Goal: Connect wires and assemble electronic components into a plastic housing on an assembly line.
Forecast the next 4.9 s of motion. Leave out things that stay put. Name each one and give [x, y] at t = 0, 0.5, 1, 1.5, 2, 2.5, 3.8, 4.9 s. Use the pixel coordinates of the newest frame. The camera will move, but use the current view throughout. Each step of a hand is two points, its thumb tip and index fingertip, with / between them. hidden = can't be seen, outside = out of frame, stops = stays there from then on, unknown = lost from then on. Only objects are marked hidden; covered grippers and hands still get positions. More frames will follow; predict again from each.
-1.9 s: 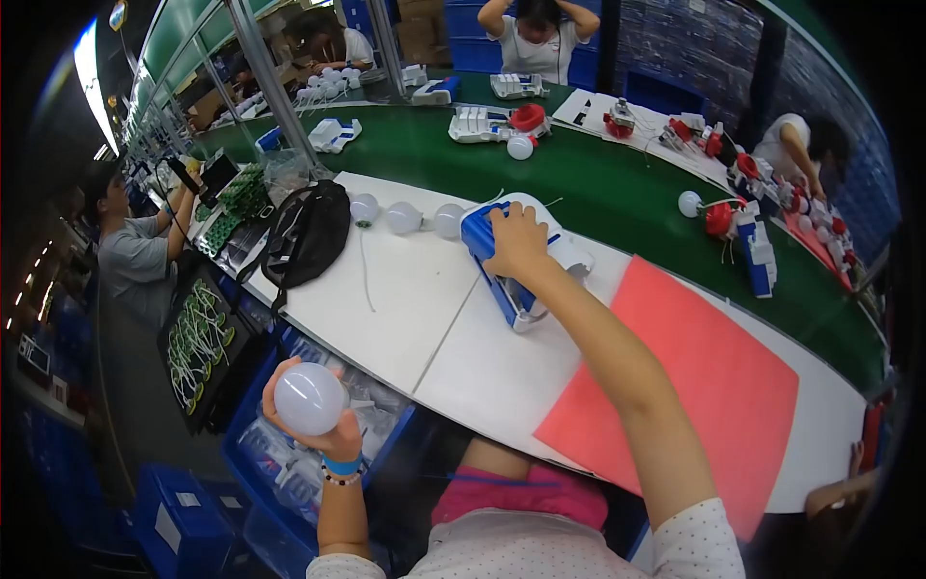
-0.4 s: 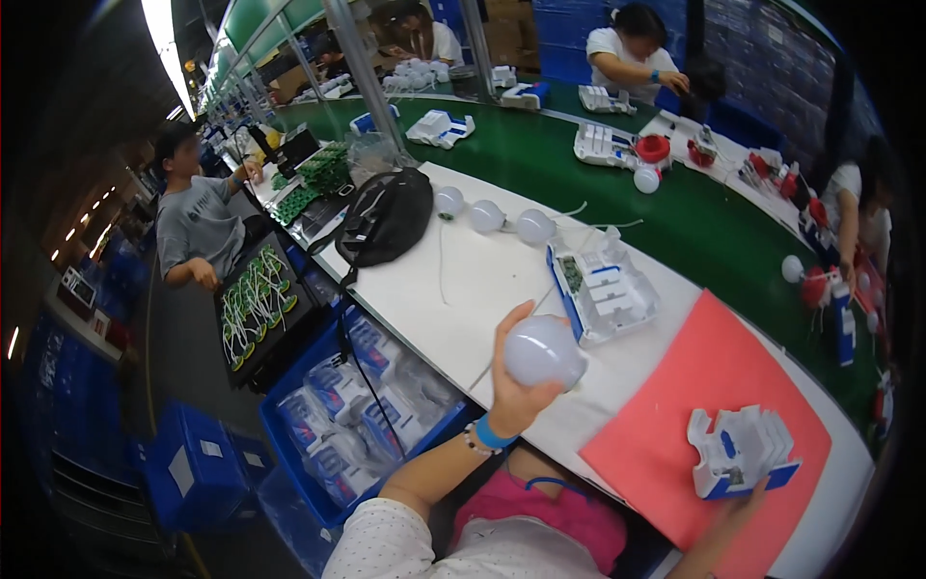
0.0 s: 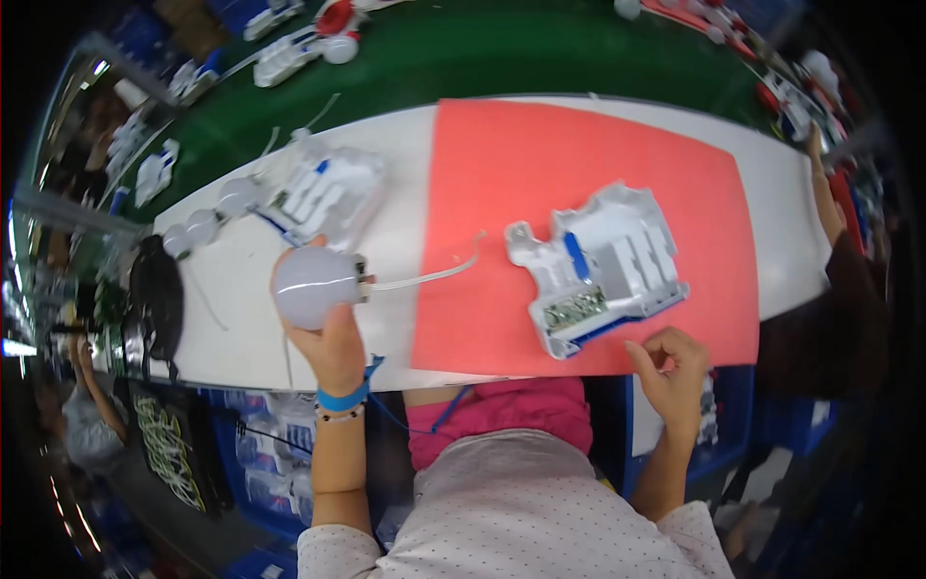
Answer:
white light bulb with wire: [317, 287] [285, 281] [383, 296] [362, 302] stops
left hand: [341, 296]/[292, 246] [269, 318]/[270, 235] [405, 304]/[368, 255] [500, 299]/[509, 283] [502, 298]/[510, 284] [536, 297]/[530, 293] [502, 288]/[480, 287] [500, 281]/[476, 285]
right hand: [630, 348]/[642, 348] [518, 356]/[516, 341] [579, 297]/[576, 291] [540, 294]/[548, 291] [555, 298]/[562, 286] [561, 339]/[572, 314] [517, 359]/[515, 318] [510, 356]/[509, 313]

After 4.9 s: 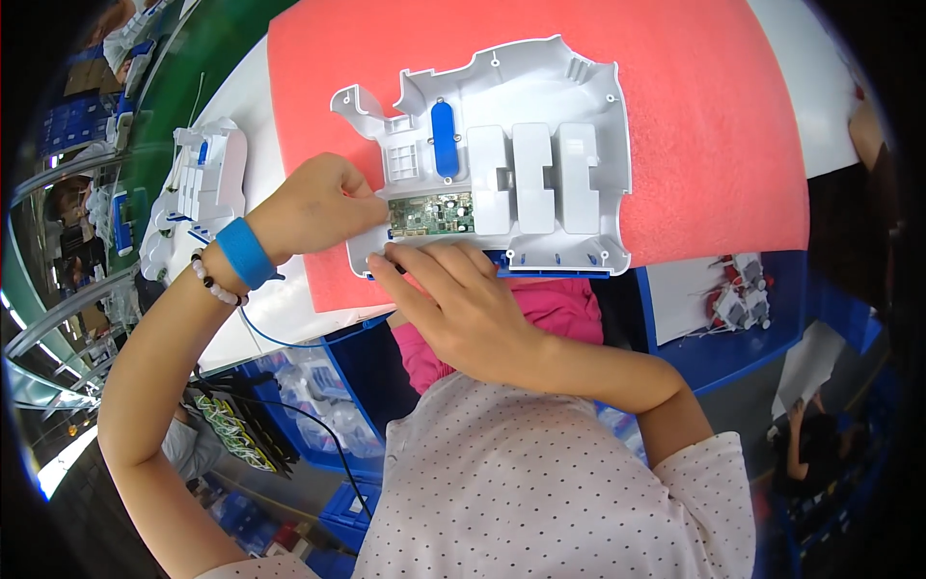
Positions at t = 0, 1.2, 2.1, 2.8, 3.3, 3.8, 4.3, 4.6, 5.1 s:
white and blue housing with circuit board: [489, 166] [492, 163] [504, 154] [504, 154] [489, 150] [494, 154] [495, 154] [498, 149] [492, 156]
left hand: [382, 211]/[360, 224] [370, 219]/[352, 216] [374, 272]/[371, 248] [371, 214]/[365, 230] [378, 221]/[356, 220] [379, 224]/[365, 225] [385, 219]/[368, 218] [383, 222]/[353, 206] [412, 227]/[382, 199]
right hand: [412, 307]/[387, 261] [409, 308]/[381, 262] [432, 292]/[427, 282] [518, 193]/[506, 158] [509, 202]/[505, 159] [500, 211]/[501, 177] [498, 208]/[498, 174] [503, 214]/[500, 181] [496, 229]/[509, 183]

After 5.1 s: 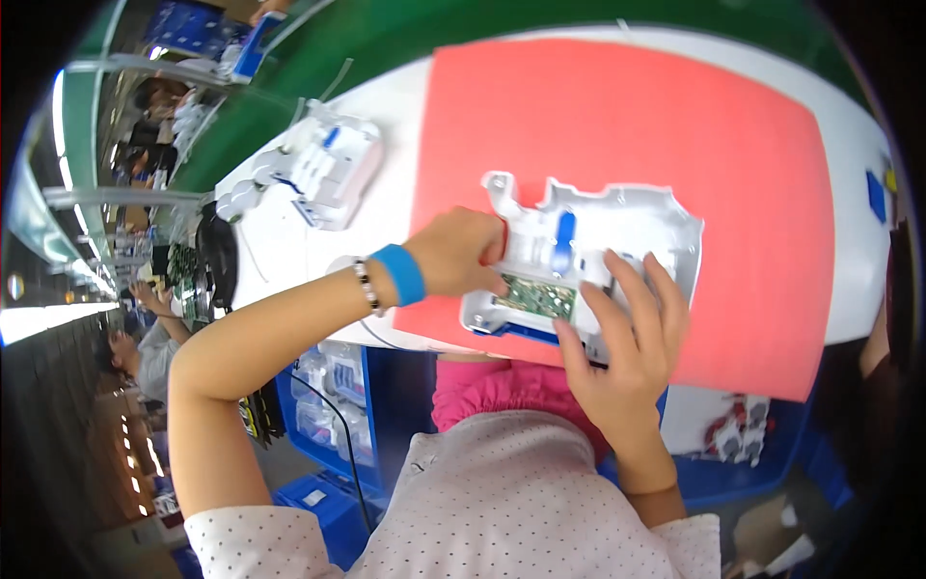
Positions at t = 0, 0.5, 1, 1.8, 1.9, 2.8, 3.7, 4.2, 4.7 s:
white and blue housing with circuit board: [586, 268] [551, 260] [568, 262] [563, 248] stops
red and white motor assembly: hidden hidden hidden [771, 461] [771, 461] [772, 452] [786, 453] hidden [791, 102]
red and white motor assembly: hidden hidden hidden hidden hidden hidden [758, 469] hidden [834, 208]
left hand: [497, 291]/[482, 260] [476, 282]/[466, 255] [291, 125]/[292, 118] [264, 220]/[264, 185] [266, 225]/[264, 191] [342, 181]/[334, 143] [450, 140]/[463, 116] [495, 134]/[475, 91] [474, 144]/[461, 100]
right hand: [570, 321]/[593, 293] [577, 316]/[590, 280] [578, 318]/[594, 269] [729, 441]/[748, 460] [737, 417]/[758, 442] [750, 421]/[765, 435] [792, 467]/[797, 465] unknown

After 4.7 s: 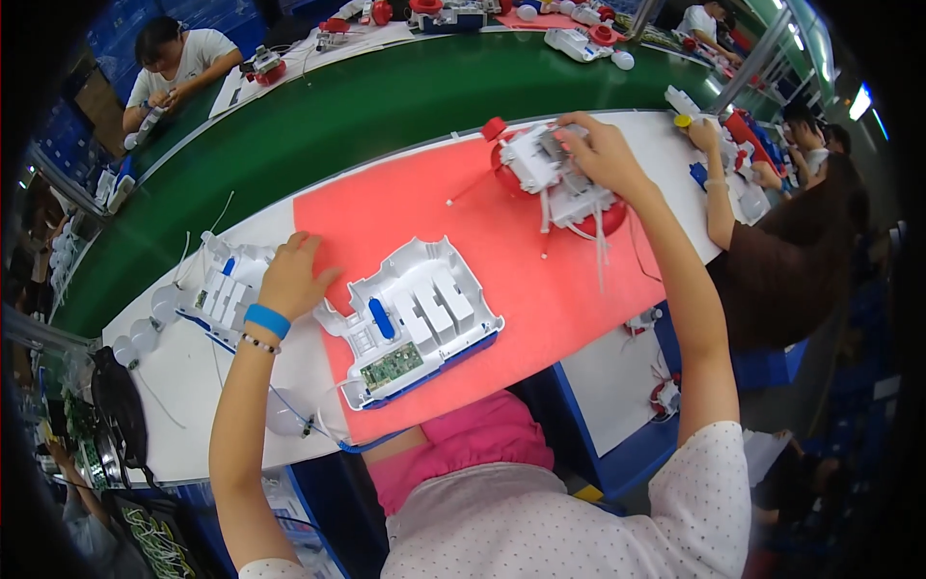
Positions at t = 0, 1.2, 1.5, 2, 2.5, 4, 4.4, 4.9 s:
red and white motor assembly: [530, 159] [273, 316] [239, 364] [238, 400] [257, 343] [228, 412] [271, 367] [284, 353]
red and white motor assembly: [586, 203] [429, 99] [429, 99] [463, 97] [518, 188] stops
left hand: [332, 271]/[317, 239] [253, 334]/[244, 288] [216, 394]/[200, 352] [219, 435]/[207, 394] [230, 368]/[220, 329] [201, 403]/[214, 359] [262, 386]/[254, 335] [277, 371]/[257, 327]
right hand: [564, 136]/[561, 129] [279, 225]/[268, 188] [385, 183]/[390, 158] [455, 101]/[478, 71] [511, 204]/[535, 147] [326, 393]/[323, 379] [455, 326]/[449, 322] [430, 330]/[423, 332]

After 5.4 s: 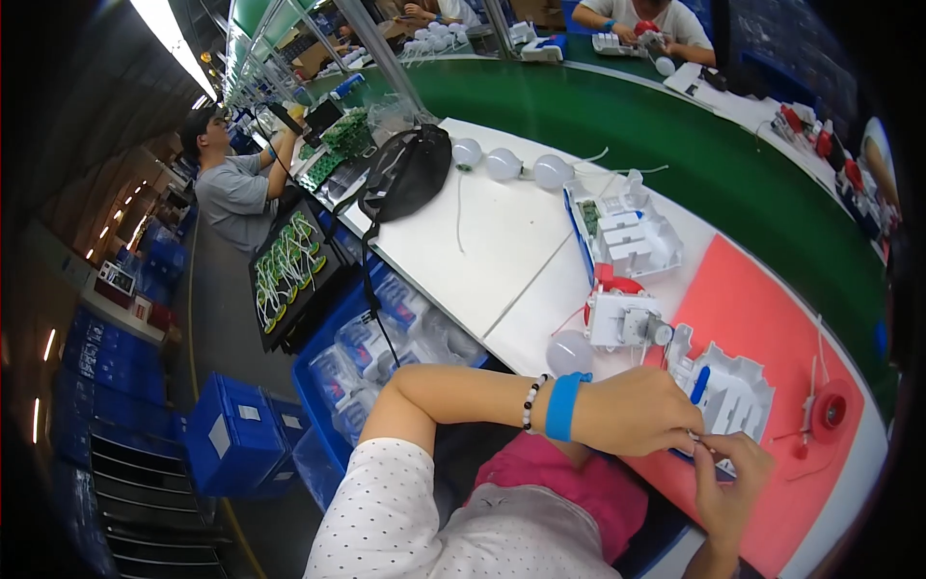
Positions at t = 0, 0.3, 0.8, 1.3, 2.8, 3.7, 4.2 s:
left hand: [682, 453]/[694, 429] [688, 446]/[689, 437] [693, 454]/[695, 448] [672, 411]/[673, 410] [641, 397]/[642, 397] [640, 402]/[643, 395] [625, 408]/[629, 401]
right hand: [702, 449]/[707, 442] [707, 453]/[715, 445] [696, 460]/[703, 459] [692, 429]/[691, 421] [693, 430]/[720, 415] [687, 432]/[717, 408] [681, 434]/[709, 414]

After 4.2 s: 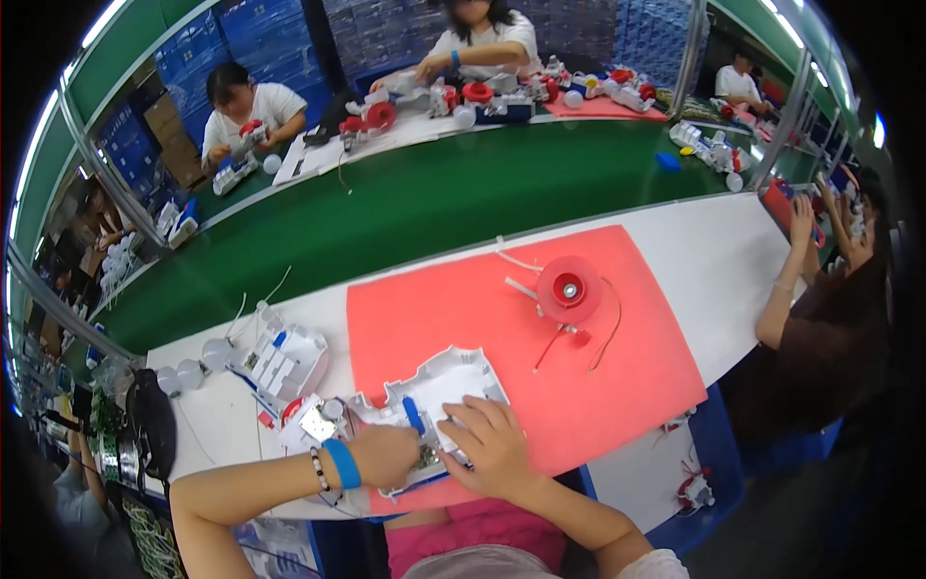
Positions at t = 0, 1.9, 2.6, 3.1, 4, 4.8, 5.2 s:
left hand: [398, 472]/[398, 463] [390, 459]/[386, 454] [390, 463]/[391, 445] [391, 457]/[392, 426] [309, 462]/[275, 421] [348, 446]/[356, 437] [342, 442]/[345, 438]

